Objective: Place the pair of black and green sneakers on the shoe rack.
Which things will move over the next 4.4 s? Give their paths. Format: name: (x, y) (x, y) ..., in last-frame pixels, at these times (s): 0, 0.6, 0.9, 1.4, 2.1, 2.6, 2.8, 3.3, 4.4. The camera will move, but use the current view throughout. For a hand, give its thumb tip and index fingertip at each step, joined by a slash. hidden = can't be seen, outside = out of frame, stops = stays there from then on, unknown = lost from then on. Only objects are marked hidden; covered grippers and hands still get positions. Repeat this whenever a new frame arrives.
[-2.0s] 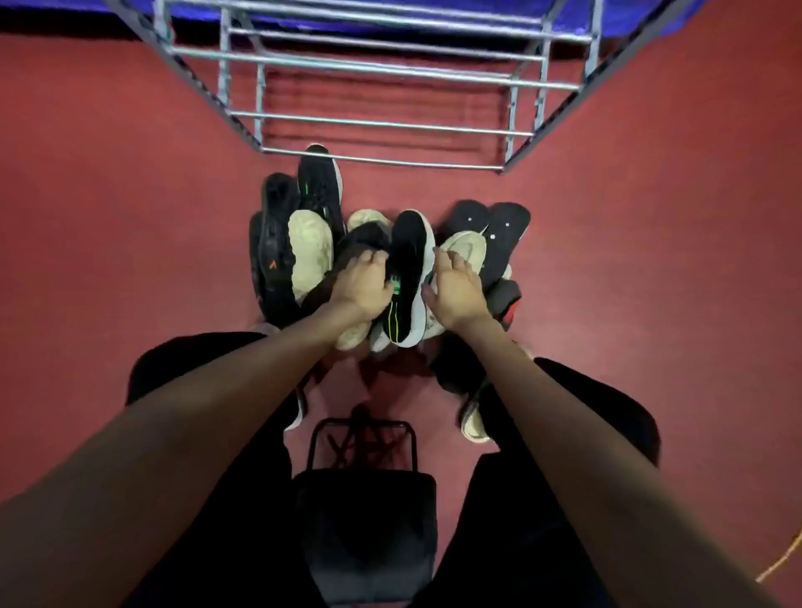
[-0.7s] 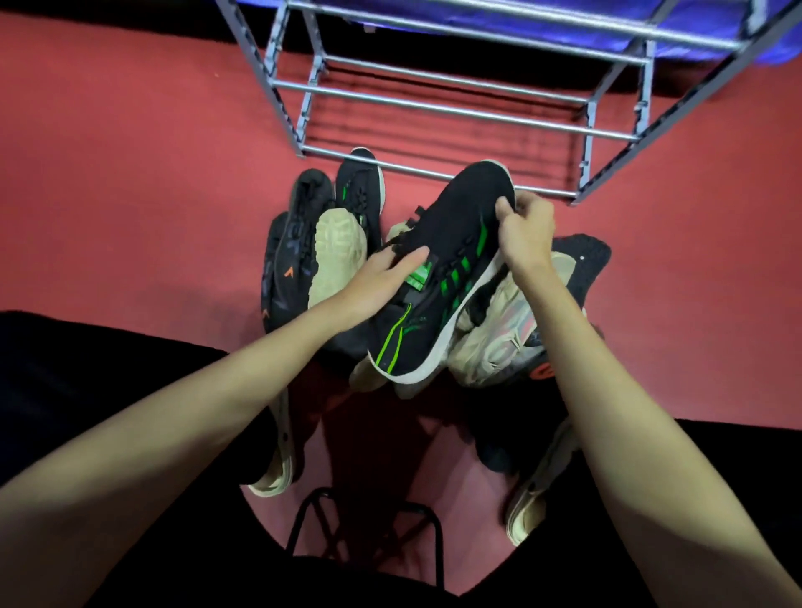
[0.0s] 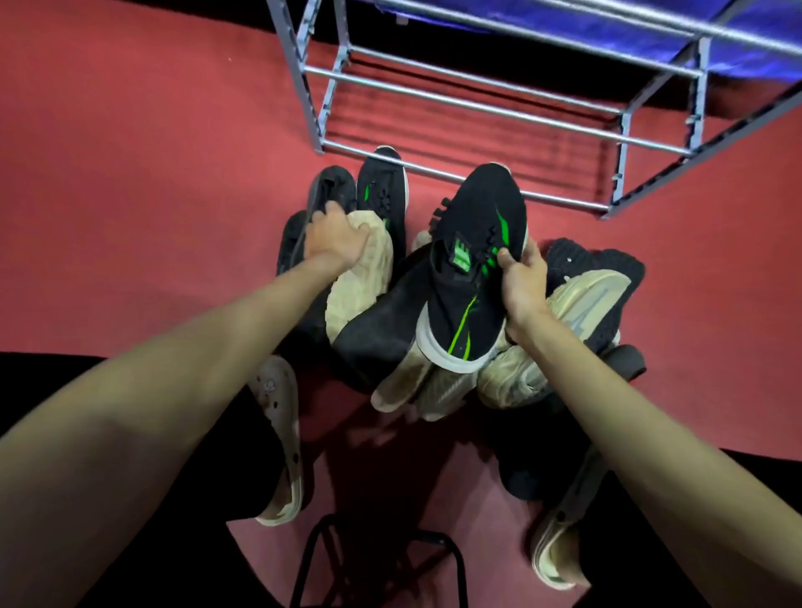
black and green sneaker: (472, 267) (489, 267) (485, 283) (482, 268) (491, 268) (503, 299) (515, 308) (561, 356) (439, 145)
black and green sneaker: (382, 201) (382, 201) (382, 201) (382, 201) (387, 211) (375, 224) (375, 250) (397, 276) (366, 131)
cream chunky-soled sneaker: (360, 276) (353, 284) (301, 284) (312, 293) stops
left hand: (366, 224)/(341, 217) (382, 280)/(338, 217) (325, 276)/(264, 220) (395, 235)/(377, 215) (424, 229)/(376, 241) (387, 230)/(358, 219) (377, 232)/(356, 234) (417, 273)/(393, 280) (362, 168)/(366, 151)
right hand: (500, 256)/(502, 235) (516, 250)/(528, 217) (511, 269)/(517, 236) (507, 253)/(517, 222) (513, 247)/(520, 218) (521, 265)/(525, 274) (541, 284)/(529, 287) (548, 318)/(529, 316) (455, 169)/(449, 152)

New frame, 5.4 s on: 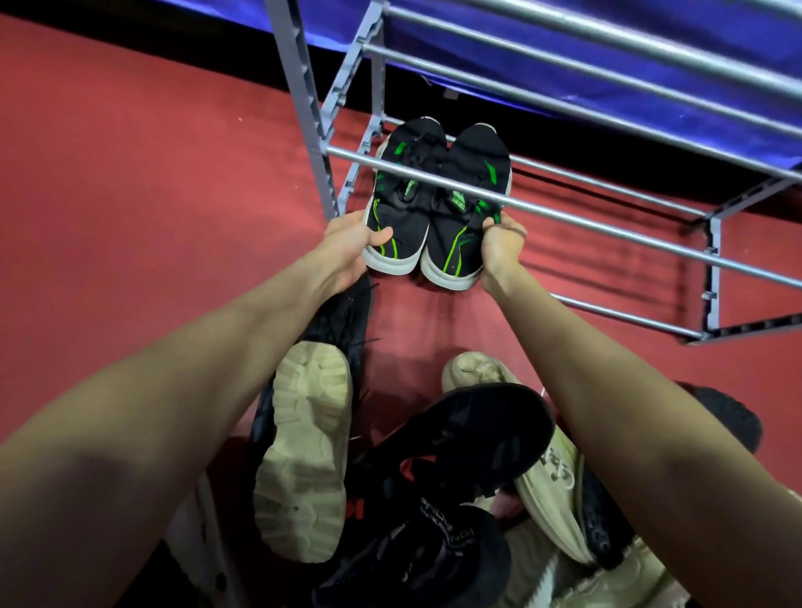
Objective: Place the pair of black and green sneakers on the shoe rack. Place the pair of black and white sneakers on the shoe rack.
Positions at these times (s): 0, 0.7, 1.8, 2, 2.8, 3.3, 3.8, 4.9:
black and white patterned sneaker: (407, 558) (407, 558) (407, 558) (407, 558) (572, 578) (456, 534) (453, 527) (408, 554)
beige sneaker with pink accents: (620, 579) (620, 579) (620, 579) (620, 579) (620, 579) (620, 579) (683, 589) (514, 562)
left hand: (389, 243)/(395, 222) (394, 245)/(399, 218) (374, 423)/(397, 388) (374, 469)/(392, 432) outside outside/(450, 592) (442, 600)/(435, 594) outside
right hand: (484, 232)/(476, 215) (477, 245)/(482, 228) (544, 471)/(537, 427) (476, 542)/(497, 546) outside outside (631, 585)/(680, 569) outside/(564, 571)

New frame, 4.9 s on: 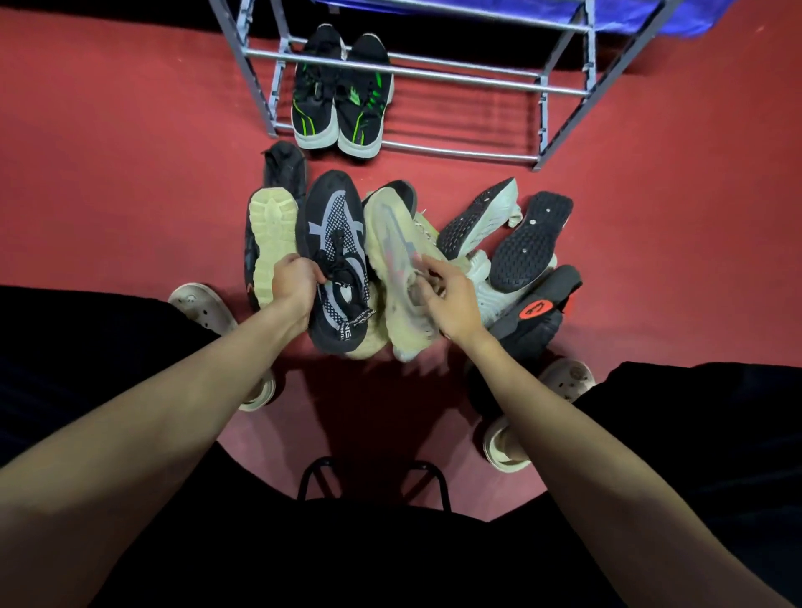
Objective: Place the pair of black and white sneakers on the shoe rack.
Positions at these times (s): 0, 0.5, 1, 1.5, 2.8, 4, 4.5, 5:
black and white patterned sneaker: (336, 261) (432, 291) (458, 312) (461, 288) (434, 263) (462, 135) (463, 111) (474, 97)
black and white patterned sneaker: (491, 386) (512, 371) (509, 363) (576, 329) (509, 263) (541, 144) (520, 96) (520, 95)
beige sneaker with pink accents: (401, 270) (384, 280) stops
left hand: (319, 283)/(321, 270) (407, 304)/(406, 294) (428, 326)/(441, 314) (424, 300)/(434, 289) (409, 276)/(413, 263) (453, 163)/(453, 147) (454, 141)/(453, 133) (465, 128)/(463, 122)
right hand: (419, 278)/(421, 258) (529, 371)/(534, 368) (498, 371)/(526, 382) (588, 307)/(600, 313) (476, 302)/(539, 293) (515, 183)/(534, 186) (499, 133)/(535, 129) (497, 128)/(530, 127)

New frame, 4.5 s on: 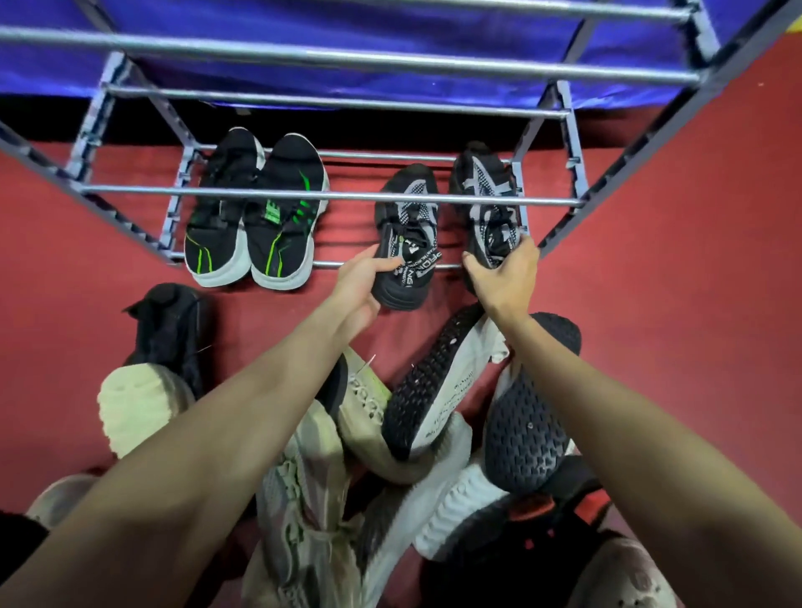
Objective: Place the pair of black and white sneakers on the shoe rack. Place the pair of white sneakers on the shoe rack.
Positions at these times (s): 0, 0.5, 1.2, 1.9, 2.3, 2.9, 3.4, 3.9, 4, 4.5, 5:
black and white patterned sneaker: (407, 236) (424, 211) stops
white knit sneaker with black sole: (441, 380) (441, 380) (441, 380) (441, 380) (443, 386) (470, 438) (371, 417) (331, 439) (334, 442) (316, 425) (318, 452)
plain white sneaker: (411, 508) (411, 508) (411, 508) (411, 508) (411, 508) (411, 508) (411, 508) (404, 512) (404, 509) (469, 568) (512, 547)
left hand: (405, 266)/(405, 250) (421, 242)/(420, 230) (428, 241)/(425, 232) (374, 321)/(396, 322) (310, 361)/(338, 352) (408, 460)/(402, 399) (330, 461)/(336, 430) (292, 483)/(300, 446) (296, 485)/(301, 449) (280, 480)/(288, 439) (281, 507)/(293, 465)
right hand: (466, 251)/(514, 238) (465, 237)/(509, 229) (492, 274)/(510, 241) (479, 380)/(461, 318) (464, 394)/(440, 369) (511, 382)/(510, 401) (469, 398)/(450, 397) (469, 473)/(431, 424) (465, 471)/(434, 432) (483, 521)/(529, 496) (601, 529)/(676, 600)

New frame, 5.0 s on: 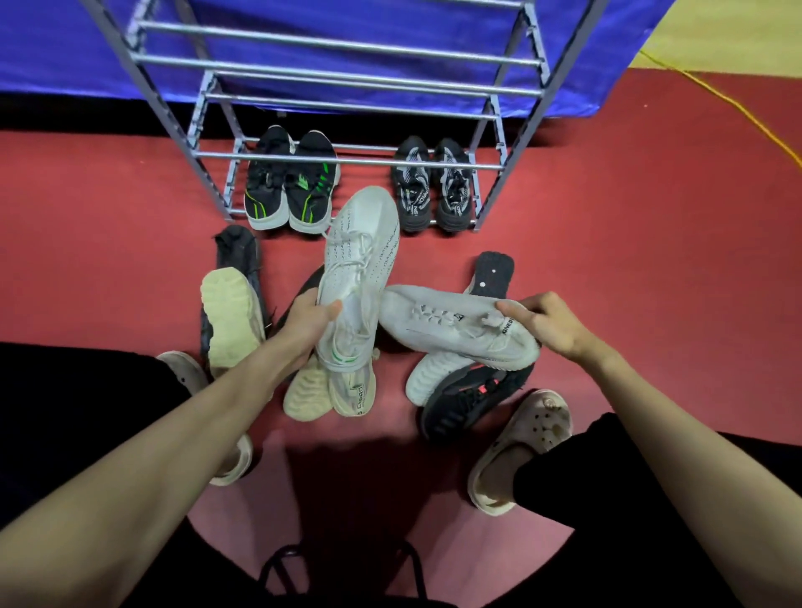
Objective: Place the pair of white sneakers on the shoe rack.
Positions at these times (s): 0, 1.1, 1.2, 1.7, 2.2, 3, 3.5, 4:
white knit sneaker with black sole: (357, 278) (334, 292) (338, 294) (386, 286) (375, 274) (304, 277) (306, 293) (288, 296)
white knit sneaker with black sole: (489, 288) (489, 288) (489, 288) (484, 298) (483, 271) (426, 329) (401, 305) (401, 307)
plain white sneaker: (457, 326) (401, 333) (401, 330) (394, 327) stops
left hand: (338, 307)/(340, 296) (321, 320)/(321, 311) (325, 320)/(325, 311) (367, 311)/(369, 302) (360, 301)/(358, 286) (292, 305)/(291, 296) (290, 318)/(291, 309) (278, 319)/(279, 313)
right hand: (498, 305)/(531, 331) (425, 361)/(421, 379) (430, 354)/(437, 382) (445, 327)/(499, 300) (522, 282)/(492, 280) (471, 295)/(446, 328) (419, 283)/(436, 296) (333, 330)/(429, 329)

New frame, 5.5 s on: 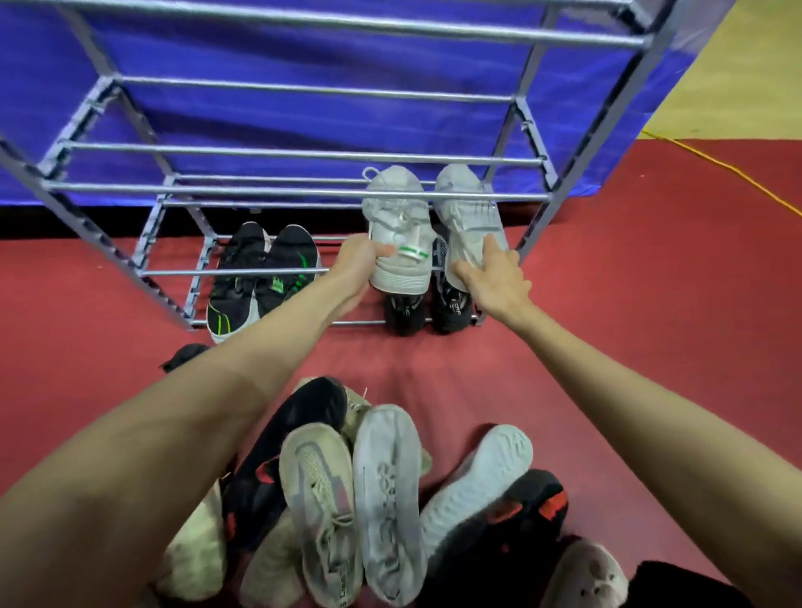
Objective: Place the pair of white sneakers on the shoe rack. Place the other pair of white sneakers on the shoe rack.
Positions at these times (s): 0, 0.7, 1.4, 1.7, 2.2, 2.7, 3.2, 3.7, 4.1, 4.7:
white knit sneaker with black sole: (400, 229) (415, 217) (422, 240) stops
plain white sneaker: (388, 501) (388, 501) (388, 501) (388, 501) (388, 510) (412, 455) (402, 435) (404, 448) (394, 449) (383, 457)
plain white sneaker: (475, 489) (475, 489) (475, 489) (475, 489) (475, 489) (475, 489) (475, 489) (469, 495) (492, 475) (492, 453)
left hand: (394, 256)/(405, 249) (408, 249)/(407, 234) (363, 329)/(377, 314) (317, 450)/(337, 429) (331, 510)/(338, 491) (396, 489)/(386, 480) (380, 469)/(380, 468) (379, 479)/(377, 482) (372, 478)/(375, 485) (362, 483)/(365, 491)
right hand: (454, 260)/(478, 256) (455, 247)/(488, 229) (453, 361)/(471, 319) (416, 482)/(432, 456) (405, 507)/(412, 511) (433, 438)/(439, 452) (483, 435)/(486, 417) (507, 483)/(511, 433) (509, 472)/(524, 418) (520, 530)/(507, 481)

